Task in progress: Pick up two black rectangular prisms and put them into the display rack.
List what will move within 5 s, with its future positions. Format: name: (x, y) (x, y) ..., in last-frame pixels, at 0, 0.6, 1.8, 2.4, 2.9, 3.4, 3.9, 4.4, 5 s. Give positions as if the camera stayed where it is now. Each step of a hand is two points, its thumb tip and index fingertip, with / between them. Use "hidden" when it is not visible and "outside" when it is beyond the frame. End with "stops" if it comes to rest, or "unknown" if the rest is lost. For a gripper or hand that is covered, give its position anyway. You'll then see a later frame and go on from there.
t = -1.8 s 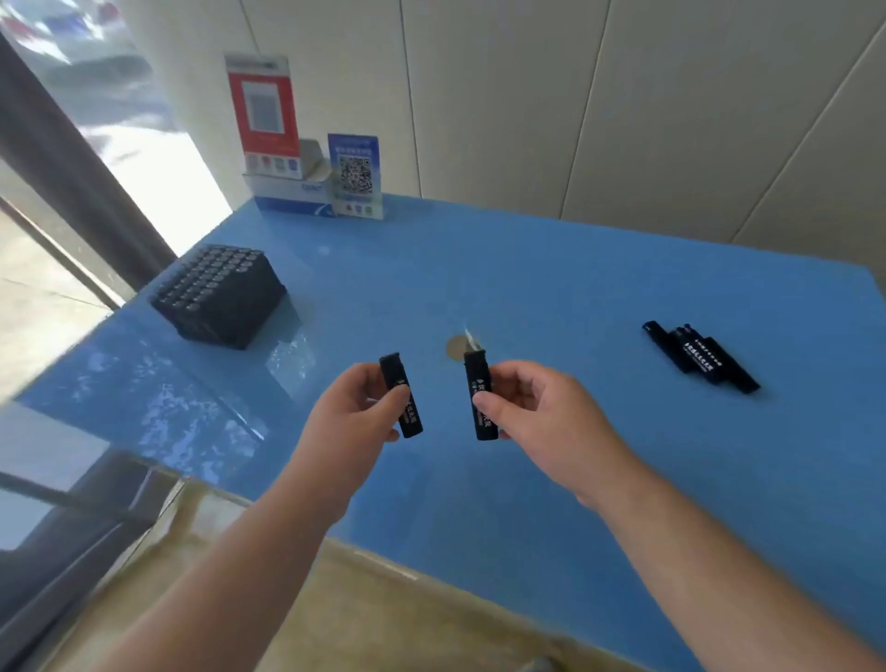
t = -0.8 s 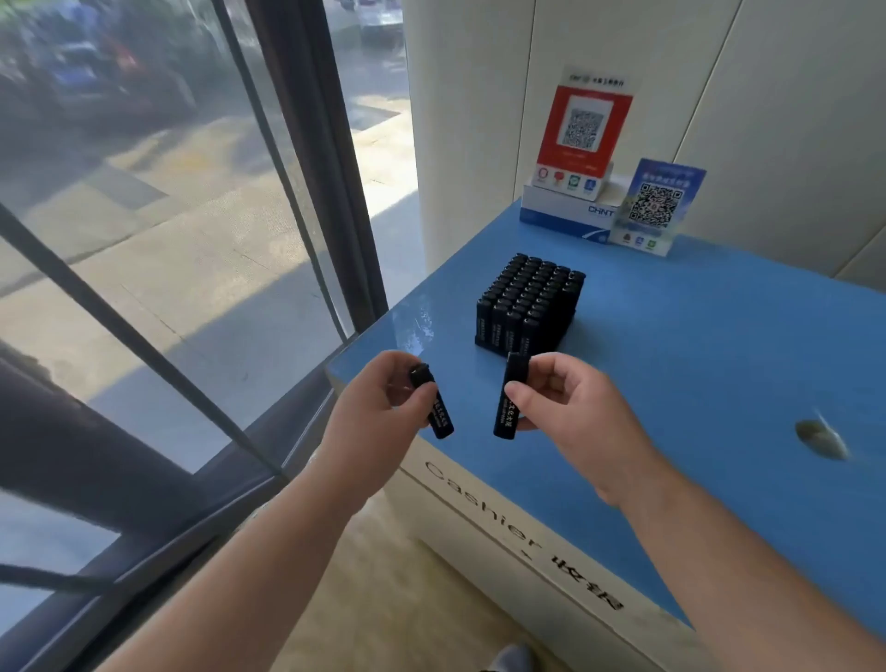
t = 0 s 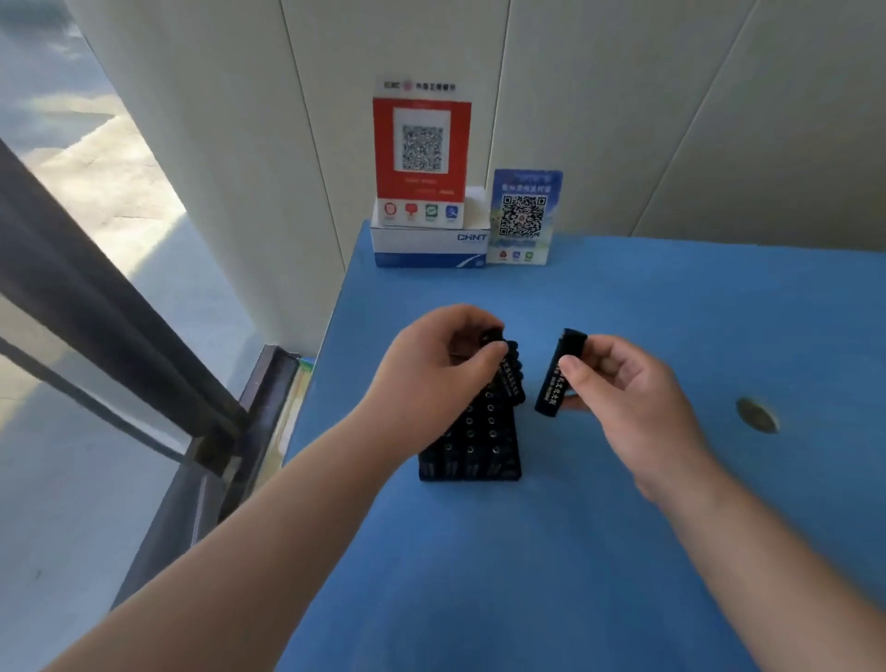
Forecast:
black rectangular lighter: (559, 373) (571, 399) (522, 408) hidden hidden hidden hidden hidden hidden
left hand: (499, 344)/(503, 330) (511, 377)/(508, 389) (474, 383)/(482, 382) (609, 421)/(615, 386) outside outside outside outside outside
right hand: (565, 360)/(559, 354) (574, 390)/(573, 380) (518, 414)/(513, 406) (712, 473)/(733, 442) outside outside outside outside outside

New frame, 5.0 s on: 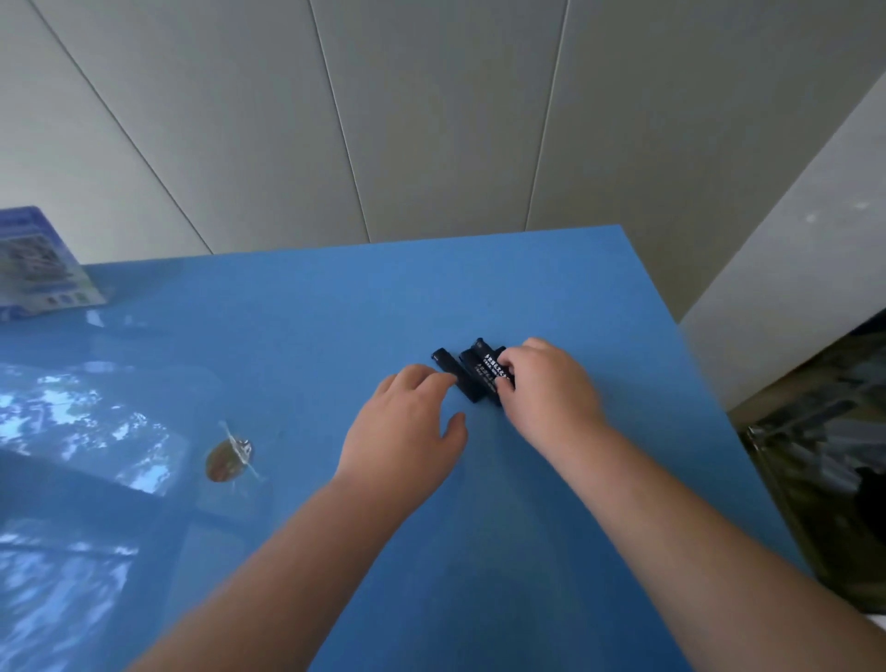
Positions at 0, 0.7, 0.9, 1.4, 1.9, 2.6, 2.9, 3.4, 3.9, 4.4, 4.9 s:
black rectangular lighter: (458, 374) (452, 382) (451, 385) (446, 391) (390, 454) outside outside outside outside outside outside
black rectangular lighter: (493, 364) (515, 356) (540, 365) (582, 407) (497, 437) outside outside outside outside outside outside
left hand: (460, 407)/(452, 367) (453, 378)/(442, 376) (459, 371)/(446, 380) (417, 414)/(427, 413) (398, 454)/(406, 424) outside outside outside outside outside outside
right hand: (505, 375)/(507, 379) (530, 371)/(534, 377) (541, 386)/(552, 391) (578, 424)/(581, 433) (490, 451)/(497, 462) outside outside outside outside outside outside

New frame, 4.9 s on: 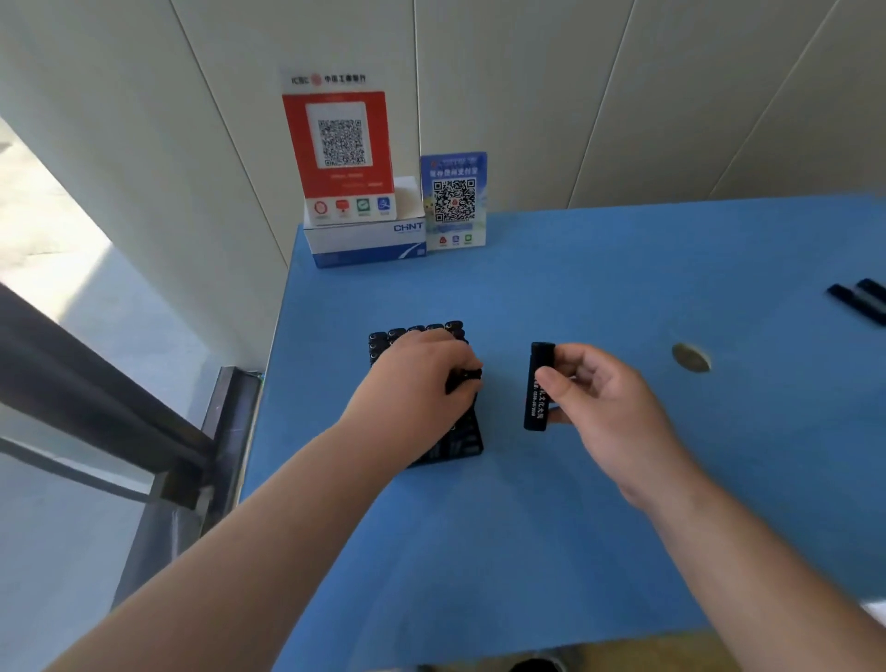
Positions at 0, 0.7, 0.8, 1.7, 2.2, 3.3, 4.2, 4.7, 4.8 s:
black rectangular lighter: (539, 387) (503, 400) (494, 399) (474, 409) hidden hidden hidden hidden hidden
left hand: (474, 376)/(478, 367) (473, 379)/(470, 387) (454, 373)/(459, 382) (407, 404)/(414, 405) (447, 422)/(454, 404) outside outside (878, 302)/(871, 300) (881, 304)/(874, 300)
right hand: (543, 370)/(534, 361) (505, 400)/(505, 392) (496, 401)/(497, 392) (475, 410)/(464, 410) (561, 443)/(566, 399) outside outside outside outside

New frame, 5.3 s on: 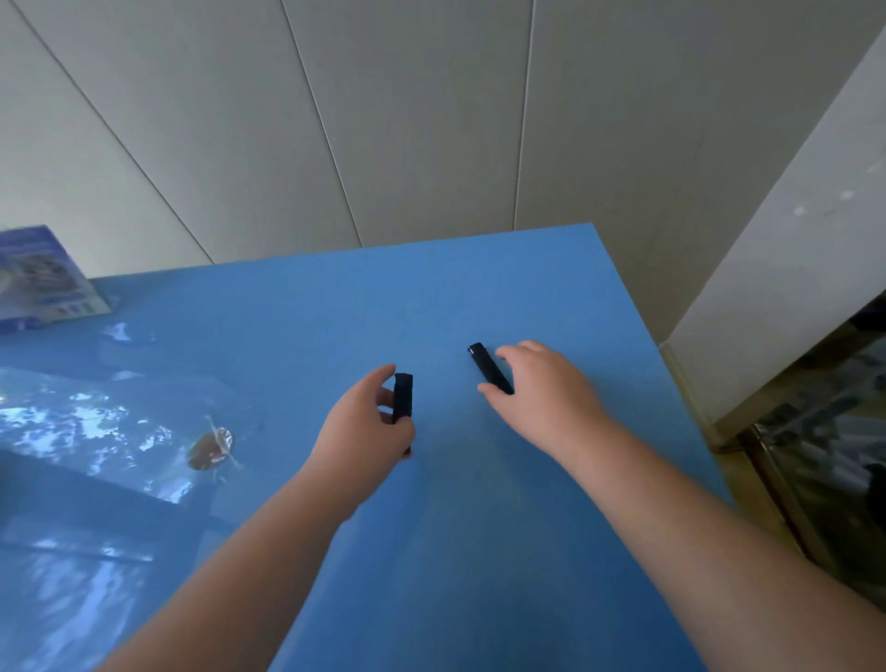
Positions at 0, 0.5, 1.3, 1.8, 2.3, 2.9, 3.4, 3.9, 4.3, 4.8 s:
black rectangular lighter: (403, 407) (362, 428) outside outside outside outside outside outside hidden hidden
black rectangular lighter: (490, 370) (481, 378) outside outside outside outside outside outside outside outside
left hand: (401, 416)/(395, 365) (363, 435)/(353, 374) outside outside outside outside outside outside outside outside
right hand: (485, 383)/(503, 369) (499, 388)/(494, 391) outside outside outside outside outside outside outside outside

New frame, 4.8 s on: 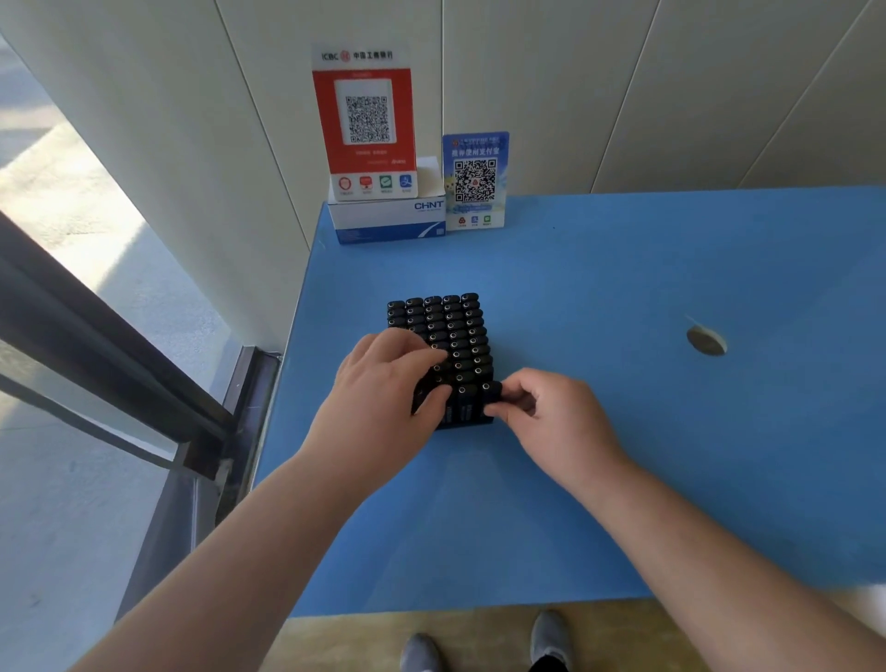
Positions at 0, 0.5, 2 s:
black lighter display rack: (443, 358) (444, 361) (369, 260)
left hand: (442, 386)/(438, 350) (427, 425)/(373, 356) (353, 307)/(347, 286)
right hand: (491, 407)/(491, 405) (466, 430)/(467, 382) (386, 305)/(392, 279)

